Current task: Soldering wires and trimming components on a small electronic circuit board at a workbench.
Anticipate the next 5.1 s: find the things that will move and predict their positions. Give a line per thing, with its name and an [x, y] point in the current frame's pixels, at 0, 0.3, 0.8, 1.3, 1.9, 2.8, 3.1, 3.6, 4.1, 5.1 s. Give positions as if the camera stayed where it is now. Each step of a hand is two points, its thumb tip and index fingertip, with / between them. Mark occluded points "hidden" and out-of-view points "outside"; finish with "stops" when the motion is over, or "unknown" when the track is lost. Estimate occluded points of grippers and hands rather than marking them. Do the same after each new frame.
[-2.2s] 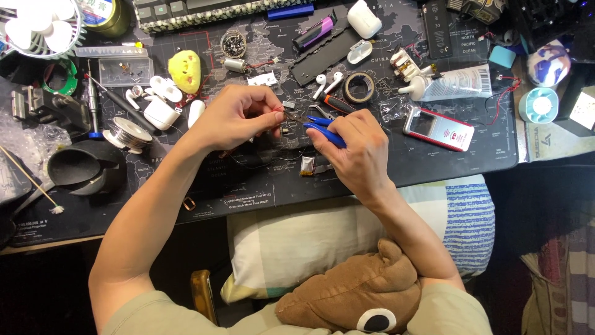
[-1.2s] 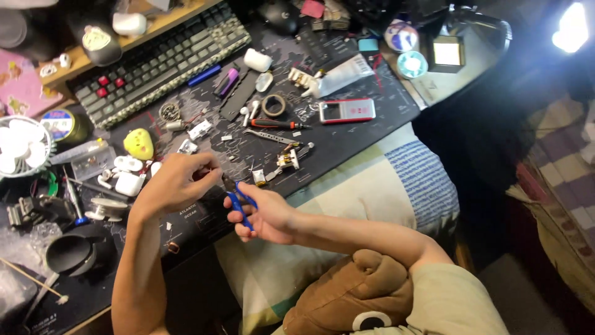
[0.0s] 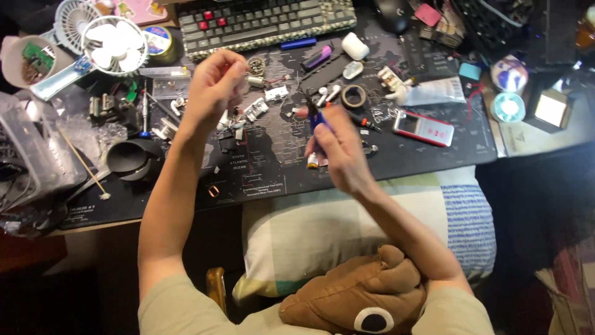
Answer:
blue-handled flush cutters: [316, 119] [321, 99] [331, 102] [330, 102] [329, 100] [328, 101] stops
small circuit board with wires and battery: [257, 109] [253, 104] [279, 113] [275, 108] [274, 113] stops
left hand: [246, 67]/[245, 73] [263, 81]/[267, 79] [294, 105]/[298, 103] [295, 105]/[299, 104] [294, 105]/[298, 103] [294, 105]/[298, 108] [294, 107]/[298, 109] stops
right hand: [317, 126]/[303, 126] [311, 102]/[324, 97] [316, 107]/[337, 106] [320, 105]/[340, 106] [319, 102]/[339, 107] [318, 105]/[340, 108] [318, 107]/[341, 108] [315, 113]/[344, 108] [314, 114]/[346, 111] [315, 113]/[349, 111]

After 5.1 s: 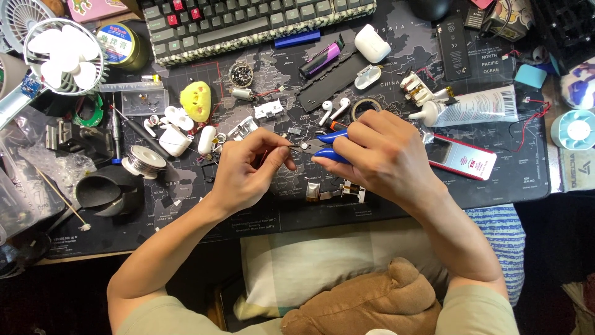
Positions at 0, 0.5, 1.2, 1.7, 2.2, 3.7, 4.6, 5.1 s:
blue-handled flush cutters: [332, 147] [332, 149] [328, 152] [328, 149] [410, 101] [337, 158] [448, 94] [354, 128]
small circuit board with wires and battery: [260, 158] [260, 158] [258, 160] [261, 161] [272, 162] stops
left hand: [287, 150]/[289, 149] [287, 151]/[288, 152] [276, 150]/[281, 152] [275, 147]/[282, 151] [283, 153]/[286, 155] [290, 157]/[293, 156] [297, 170]/[302, 166] [292, 159]/[296, 158]
right hand: [311, 156]/[356, 157] [313, 157]/[356, 158] [311, 156]/[338, 161] [312, 148]/[339, 158] [391, 101]/[401, 108] [320, 161]/[353, 164] [431, 97]/[435, 121] [336, 136]/[364, 139]

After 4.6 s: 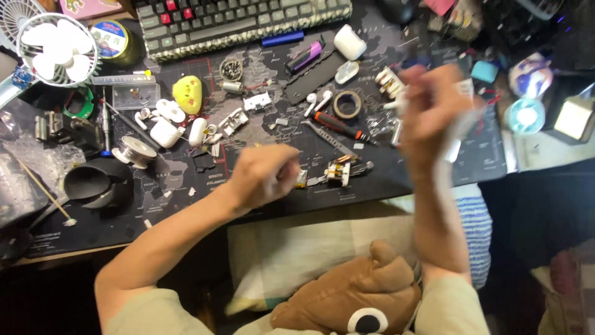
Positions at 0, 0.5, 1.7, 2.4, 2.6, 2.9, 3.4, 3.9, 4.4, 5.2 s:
blue-handled flush cutters: [416, 73] [338, 109] [313, 124] [316, 125] [314, 127] [311, 129] [311, 134] [316, 129] [327, 146] [325, 147]
small circuit board with wires and battery: [262, 147] [263, 147] [276, 165] [277, 167] [277, 169] [275, 165] [271, 157] [265, 155] [278, 150] [284, 145]
left hand: [286, 154]/[291, 149] [282, 142]/[285, 141] [295, 158]/[297, 157] [289, 154]/[290, 161] [288, 153]/[289, 161] [285, 155]/[287, 163] [293, 152]/[296, 150] [291, 152]/[292, 150] [275, 151]/[280, 167] [276, 158]/[276, 178]
right hand: [402, 74]/[408, 99] [321, 117]/[347, 119] [301, 142]/[299, 145] [300, 143]/[302, 144] [299, 147]/[302, 147] [298, 148]/[302, 152] [301, 144]/[305, 156] [300, 145]/[305, 151] [322, 160]/[334, 144] [316, 164]/[337, 150]

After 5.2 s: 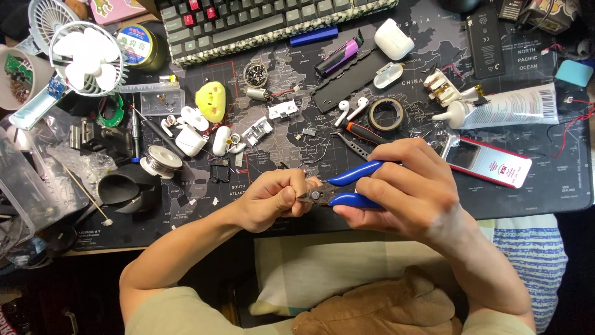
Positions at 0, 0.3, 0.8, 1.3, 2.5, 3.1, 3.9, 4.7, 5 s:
blue-handled flush cutters: [350, 187] [349, 188] [348, 189] [347, 191] [350, 176] [346, 176] [337, 187] stops
left hand: [294, 193]/[294, 209] [292, 194]/[294, 211] [291, 197]/[292, 214] [291, 199]/[293, 216] [292, 182]/[294, 177] [285, 180]/[291, 178] [281, 181]/[282, 181] [281, 180]/[281, 180] [275, 177]/[277, 179]
right hand: [337, 209]/[364, 189] [337, 208]/[362, 190] [337, 211]/[360, 190] [339, 215]/[360, 193] [337, 190]/[358, 174] [334, 193]/[353, 175] [331, 196]/[346, 192] stops

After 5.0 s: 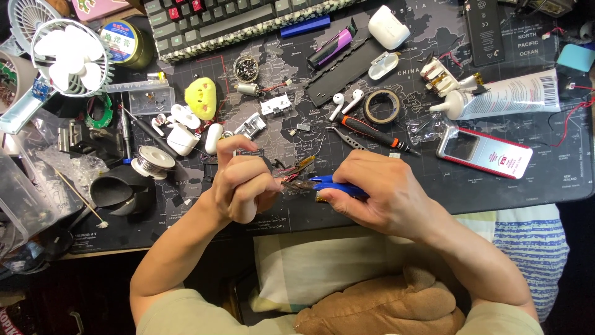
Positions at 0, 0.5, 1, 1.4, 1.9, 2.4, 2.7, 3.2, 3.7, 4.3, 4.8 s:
blue-handled flush cutters: [333, 185] [332, 183] [337, 182] [343, 185] [347, 191] [340, 186] [359, 162] [360, 160] [364, 153] [377, 119] [395, 108]
small circuit board with wires and battery: [297, 168] [295, 168] [298, 171] [302, 172] [307, 173] [301, 171] [300, 174] [302, 180] [294, 186] [303, 178] [316, 178]
left hand: [270, 176]/[272, 178] [276, 177]/[270, 180] [277, 181]/[278, 181] [290, 189]/[287, 188] [292, 191]/[290, 190] [282, 184]/[281, 183] [273, 180]/[280, 182] [284, 174]/[282, 174] [285, 162]/[282, 161] [288, 144]/[287, 141] [304, 156]/[302, 153]
right hand: [323, 195]/[339, 188] [320, 189]/[338, 189] [324, 195]/[349, 187] [331, 199]/[363, 193] [334, 202]/[367, 197] [332, 197]/[355, 191] [346, 175]/[370, 166] [336, 178]/[377, 167] [340, 163]/[376, 165] [359, 127]/[378, 109] [394, 121]/[388, 77]

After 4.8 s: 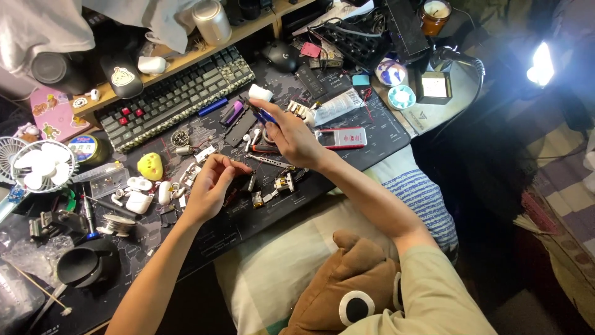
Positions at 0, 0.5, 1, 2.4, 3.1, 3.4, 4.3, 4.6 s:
blue-handled flush cutters: [266, 116] [267, 121] [267, 119] [290, 96] [298, 94] [297, 94] [289, 91] [288, 98]
small circuit board with wires and battery: [246, 183] [252, 183] [250, 182] [286, 169] [281, 172] [281, 174] [250, 190] [253, 193]
left hand: [232, 170]/[231, 169] [246, 177]/[242, 177] [239, 176]/[240, 177] [282, 167]/[278, 160] [267, 166]/[276, 162] [278, 165]/[278, 166] [249, 175]/[260, 182] [253, 184]/[264, 182]
right hand: [271, 125]/[252, 100] [275, 116]/[264, 94] [271, 120]/[263, 86] [279, 99]/[284, 85] [287, 96]/[289, 81] [287, 99]/[286, 75] [291, 104]/[270, 98] [286, 108]/[265, 96]

